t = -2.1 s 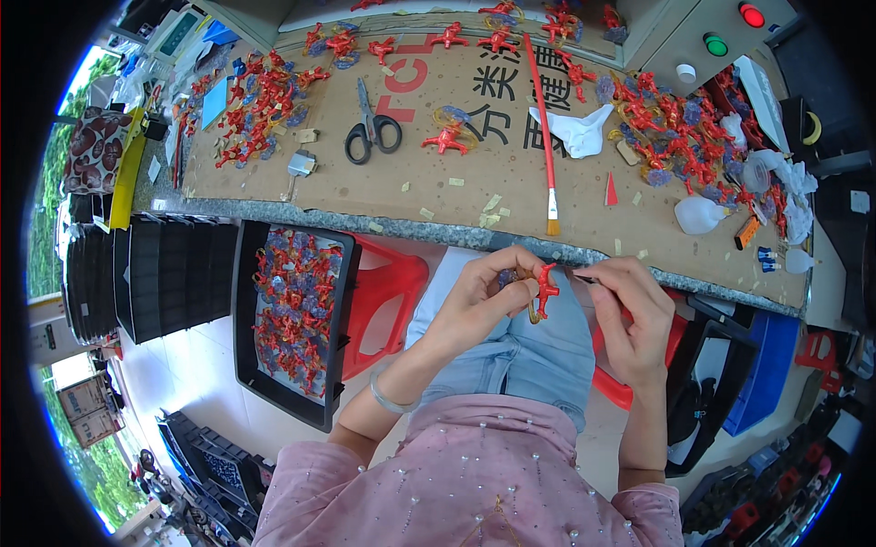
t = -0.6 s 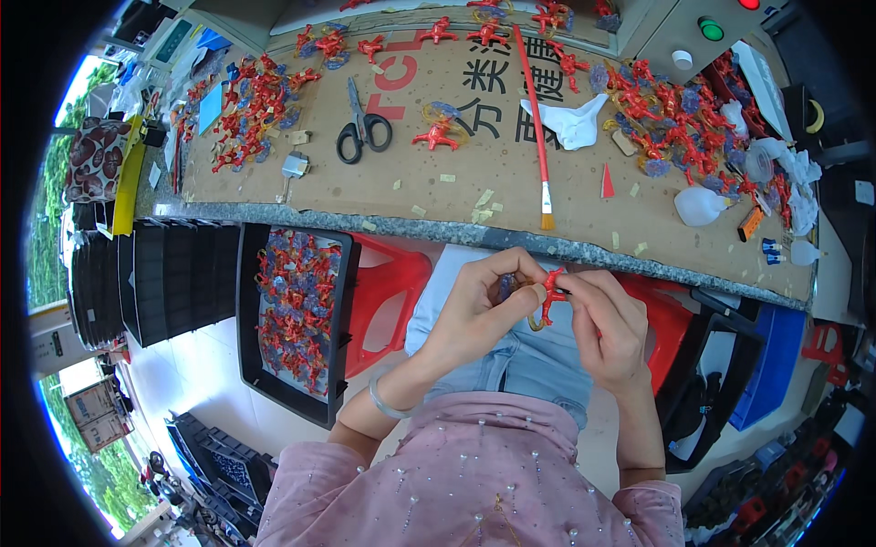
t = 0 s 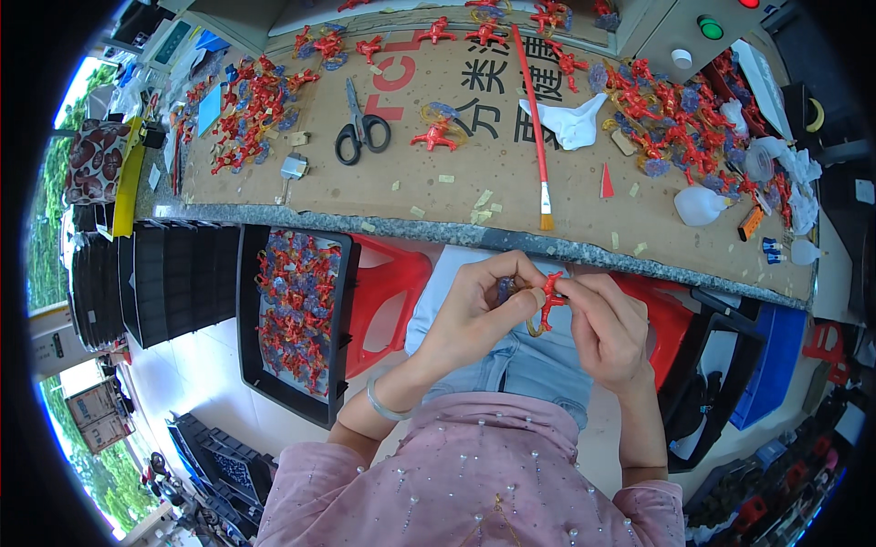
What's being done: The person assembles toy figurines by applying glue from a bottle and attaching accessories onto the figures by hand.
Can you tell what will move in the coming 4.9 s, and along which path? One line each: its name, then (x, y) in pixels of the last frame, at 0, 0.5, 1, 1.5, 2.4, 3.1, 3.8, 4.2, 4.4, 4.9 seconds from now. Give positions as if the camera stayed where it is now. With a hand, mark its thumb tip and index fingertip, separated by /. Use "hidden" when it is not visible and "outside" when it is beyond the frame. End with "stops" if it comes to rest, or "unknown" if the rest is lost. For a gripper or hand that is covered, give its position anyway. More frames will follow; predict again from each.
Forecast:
red toy figurine with translucent wings: (549, 297) (550, 299) (549, 298) (544, 295) (523, 273) (534, 281) (519, 273) (530, 275) (529, 275) (527, 267)
metal utility knife: (564, 298) hidden hidden hidden (604, 172) (641, 199) stops
small red triangular piece: (606, 183) (606, 183) (606, 183) (606, 183) (606, 183) (606, 183) (603, 191) (596, 176) (591, 178) (563, 247)
left hand: (541, 294)/(539, 295) (541, 299)/(540, 298) (540, 297)/(539, 296) (535, 295)/(534, 294) (514, 270)/(523, 266) (522, 285)/(531, 278) (509, 269)/(518, 267) (518, 276)/(528, 270) (516, 276)/(525, 270) (517, 270)/(523, 264)
right hand: (576, 308)/(564, 282) (577, 307)/(568, 283) (575, 306)/(565, 283) (572, 307)/(559, 282) (618, 202)/(613, 156) (563, 252)/(554, 239) (615, 183)/(627, 183) (610, 185)/(619, 182) (610, 186)/(617, 179) (555, 264)/(556, 246)

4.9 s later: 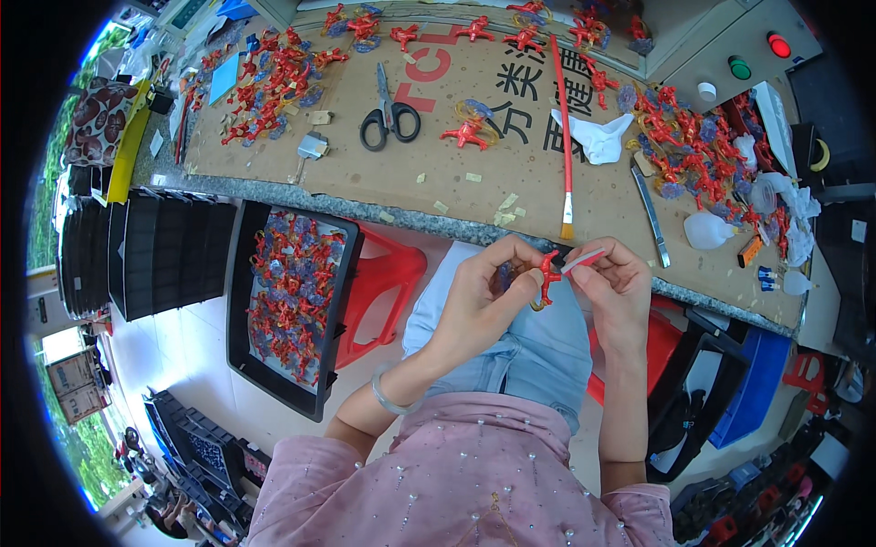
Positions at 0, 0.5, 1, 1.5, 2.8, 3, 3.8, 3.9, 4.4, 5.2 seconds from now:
red toy figurine with translucent wings: (547, 275) (555, 290) (578, 274) (535, 263) hidden hidden hidden hidden hidden (464, 314)
small red triangular piece: (586, 258) (569, 281) hidden hidden hidden hidden hidden hidden hidden hidden
left hand: (538, 277)/(544, 271) (545, 289)/(550, 287) (562, 286)/(560, 284) (525, 274)/(525, 267) (495, 280)/(494, 265) (492, 282)/(492, 265) (460, 277)/(462, 284) (452, 291)/(452, 301) (447, 286)/(450, 304) (445, 278)/(471, 302)
right hand: (573, 274)/(576, 257) (564, 285)/(575, 273) (591, 275)/(599, 271) (542, 252)/(552, 247) (515, 247)/(519, 231) (515, 244)/(521, 226) (632, 172)/(644, 161) (613, 179)/(628, 161) (610, 178)/(624, 177) (678, 200)/(686, 187)

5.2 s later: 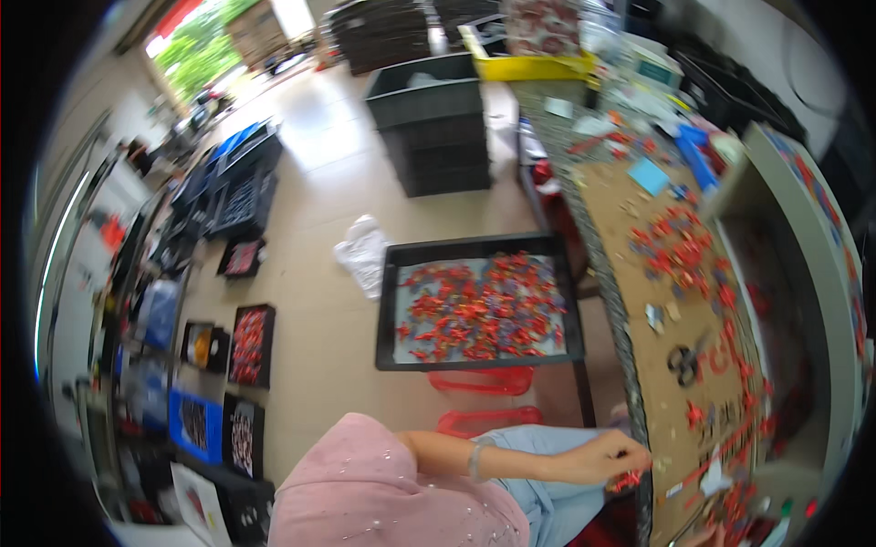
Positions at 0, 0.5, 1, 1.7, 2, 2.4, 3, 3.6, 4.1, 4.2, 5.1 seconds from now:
red toy figurine with translucent wings: (628, 480) (649, 518) (652, 515) (678, 515) (680, 521) (671, 512) (668, 505) (666, 514) (672, 515) (682, 519) (664, 506)
left hand: (651, 460)/(633, 478) (643, 519)/(650, 522) (647, 517)/(659, 514) (671, 520)/(678, 517) (672, 524)/(682, 520) (664, 516)/(674, 511) (659, 512)/(671, 507) (657, 519)/(669, 515) (665, 521)/(671, 517) (673, 523)/(680, 517) (652, 504)/(669, 499)
right hand: (719, 526)/(726, 524) outside unknown

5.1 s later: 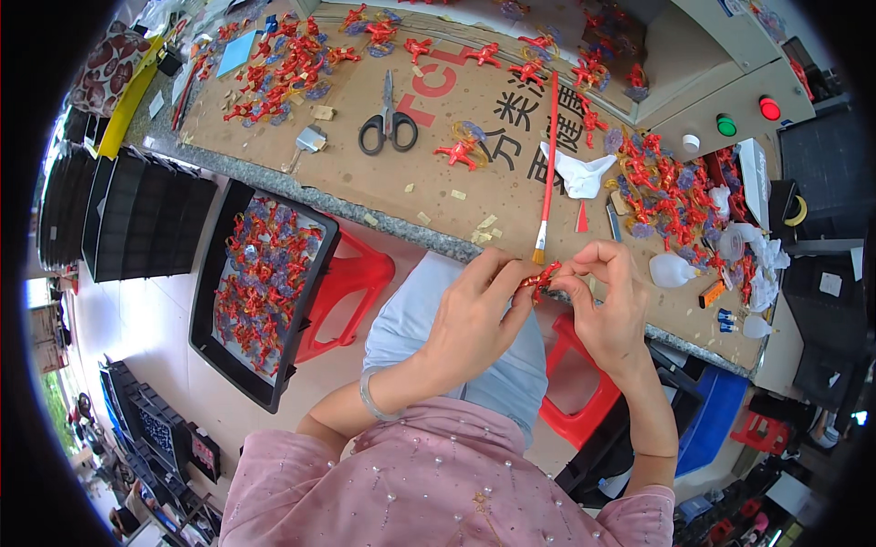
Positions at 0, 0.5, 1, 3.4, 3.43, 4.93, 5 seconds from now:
red toy figurine with translucent wings: (541, 280) (551, 274) (544, 325) (518, 312) (519, 312) (454, 287) (454, 289)
left hand: (524, 289)/(535, 269) (527, 291)/(539, 271) (522, 320)/(537, 313) (520, 326)/(523, 285) (522, 326)/(521, 285) (461, 303)/(463, 253) (463, 309)/(465, 258)
right hand: (563, 275)/(583, 256) (559, 277)/(587, 255) (542, 318)/(559, 281) (537, 300)/(538, 300) (537, 300)/(537, 301) (546, 181)/(559, 157) (560, 188)/(572, 164)

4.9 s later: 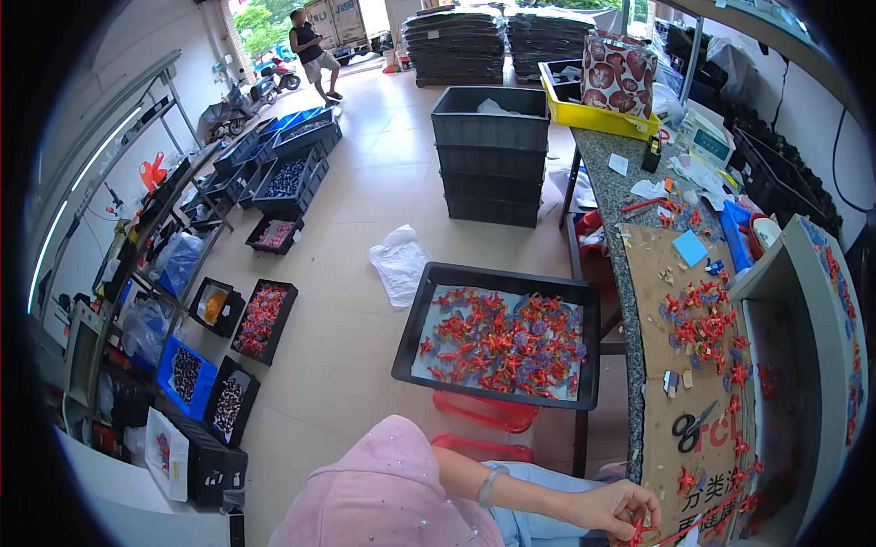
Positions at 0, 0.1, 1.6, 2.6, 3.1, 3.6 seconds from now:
red toy figurine with translucent wings: (638, 531) (637, 531) (635, 540) (635, 546) stops
left hand: (635, 540)/(656, 524) (633, 542)/(654, 526) (630, 546)/(650, 534) outside/(651, 538) stops
right hand: (689, 531)/(702, 527) (687, 539)/(701, 535) outside unknown

